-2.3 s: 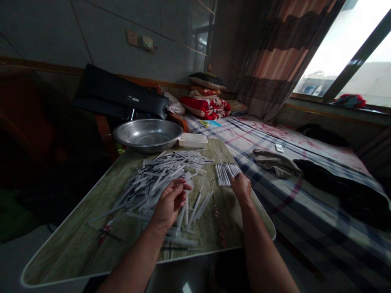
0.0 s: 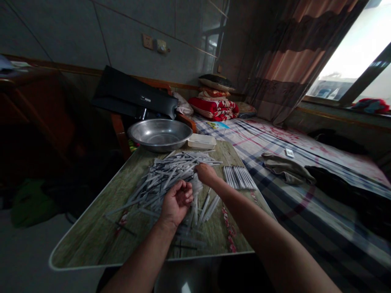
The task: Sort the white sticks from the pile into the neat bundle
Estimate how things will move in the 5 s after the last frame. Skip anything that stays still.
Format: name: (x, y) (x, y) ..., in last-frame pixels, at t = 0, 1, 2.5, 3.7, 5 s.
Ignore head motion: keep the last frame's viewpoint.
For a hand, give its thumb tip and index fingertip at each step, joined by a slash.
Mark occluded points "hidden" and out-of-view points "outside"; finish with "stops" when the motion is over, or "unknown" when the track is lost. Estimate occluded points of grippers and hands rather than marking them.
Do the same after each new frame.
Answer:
translucent white pen barrel: hidden hidden (205, 194) (190, 187) (198, 186)
thin dark pen refill: hidden hidden hidden (223, 175) (208, 185)
left hand: (184, 183)/(183, 187) (184, 184)/(181, 191) (197, 196)/(199, 190) (187, 181)/(186, 181) (196, 187)/(197, 184)
right hand: (200, 172)/(195, 173) (192, 170)/(185, 169) (200, 172)/(199, 173) (240, 176)/(239, 175) (219, 185)/(218, 183)

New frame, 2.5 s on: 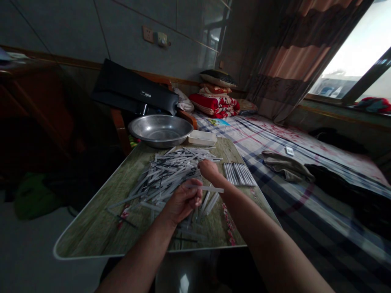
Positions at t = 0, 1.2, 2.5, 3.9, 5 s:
translucent white pen barrel: (206, 189) (191, 183) (199, 181) (189, 180) (193, 177)
thin dark pen refill: hidden (224, 171) (209, 181) hidden hidden
left hand: (198, 191)/(200, 186) (188, 177)/(187, 176) (197, 182)/(198, 179) (186, 176)/(188, 178) (187, 175)/(188, 176)
right hand: (201, 169)/(199, 169) (241, 172)/(240, 171) (220, 181)/(219, 179) (196, 164)/(195, 164) (210, 176)/(209, 173)

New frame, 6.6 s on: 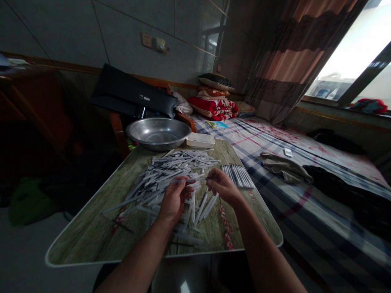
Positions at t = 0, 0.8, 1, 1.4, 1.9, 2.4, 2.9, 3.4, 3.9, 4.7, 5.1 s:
translucent white pen barrel: (191, 181) (190, 181) (181, 185) (184, 193) (187, 194) (190, 203) (197, 189) (199, 192) (198, 191) (204, 190) (240, 174)
left hand: (186, 180)/(186, 179) (184, 178)/(184, 179) (177, 176)/(179, 177) (185, 178)/(188, 176) (191, 182)/(196, 180) (196, 185)/(200, 183) (201, 189)/(205, 185) (203, 190)/(206, 192) (200, 191)/(204, 191) (202, 194)/(201, 188) (197, 191)/(197, 176)
right hand: (205, 181)/(209, 180) (207, 173)/(207, 185) (211, 177)/(207, 178) (206, 182)/(200, 174) (209, 181)/(202, 174) (212, 169)/(210, 170) (206, 173)/(203, 173) (205, 178)/(200, 179) (204, 184)/(201, 186) (209, 192)/(204, 193) (241, 176)/(240, 177)

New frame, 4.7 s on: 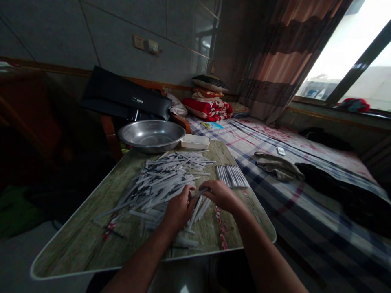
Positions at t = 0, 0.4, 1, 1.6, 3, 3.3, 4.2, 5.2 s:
translucent white pen barrel: (198, 192) (234, 174) (238, 176) hidden hidden hidden hidden hidden
translucent white pen barrel: hidden hidden (187, 187) (182, 188) (178, 186) (177, 185) (176, 185) (173, 184)
thin dark pen refill: hidden hidden hidden hidden (198, 200) (198, 200) (199, 201) (205, 188)
left hand: (196, 196)/(195, 190) (191, 193)/(190, 178) (192, 195)/(187, 176) (185, 191)/(177, 174) (180, 182)/(181, 184) (180, 182)/(177, 182) stops
right hand: (202, 193)/(198, 195) (235, 176)/(235, 177) (232, 183)/(233, 181) (219, 181)/(217, 181) (207, 188)/(200, 187) (205, 188)/(202, 190) (208, 189)/(206, 191) (223, 186)/(221, 186)

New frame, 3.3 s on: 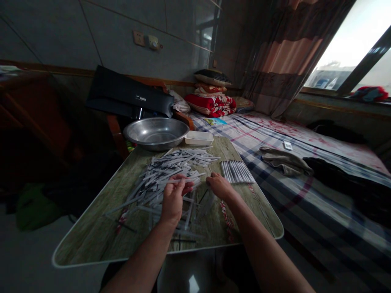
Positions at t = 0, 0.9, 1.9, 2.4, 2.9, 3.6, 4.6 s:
translucent white pen barrel: (183, 181) (182, 180) (179, 180) (181, 179) (188, 183) (178, 180) (171, 182)
thin dark pen refill: (203, 195) (205, 196) (211, 184) (209, 177) (196, 183) hidden hidden
left hand: (185, 177)/(183, 178) (186, 178)/(183, 177) (183, 177)/(181, 177) (182, 177)/(180, 177) (189, 180)/(187, 180) (170, 174)/(176, 174) (162, 176)/(169, 175)
right hand: (211, 184)/(207, 185) (213, 184)/(211, 186) (229, 182)/(226, 182) (228, 178)/(227, 177) (202, 185)/(204, 183) (220, 202)/(215, 201) (207, 192)/(203, 190)

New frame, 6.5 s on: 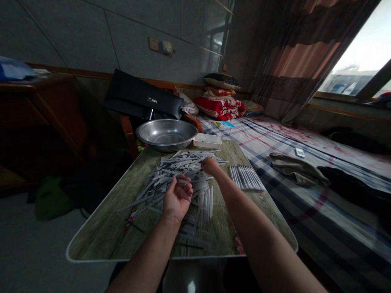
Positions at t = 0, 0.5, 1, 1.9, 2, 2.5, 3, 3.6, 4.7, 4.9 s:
translucent white pen barrel: (183, 181) (185, 180) (190, 179) (194, 182) (194, 183) (195, 183) (194, 183) (193, 183) (180, 185) (175, 178)
left hand: (177, 177)/(181, 177) (182, 178)/(183, 177) (190, 178)/(189, 177) (198, 182)/(196, 181) (199, 183)/(197, 181) (199, 184)/(198, 182) (199, 183)/(198, 182) (199, 183)/(197, 182) (179, 177)/(183, 181) (179, 177)/(184, 179)
right hand: (199, 167)/(201, 164) (202, 169)/(200, 169) (203, 182)/(200, 178) (206, 181)/(206, 191) (207, 179)/(208, 192) (208, 179)/(208, 194) (208, 181)/(207, 193) (204, 187)/(207, 187) (215, 186)/(214, 186) (209, 195)/(204, 193)

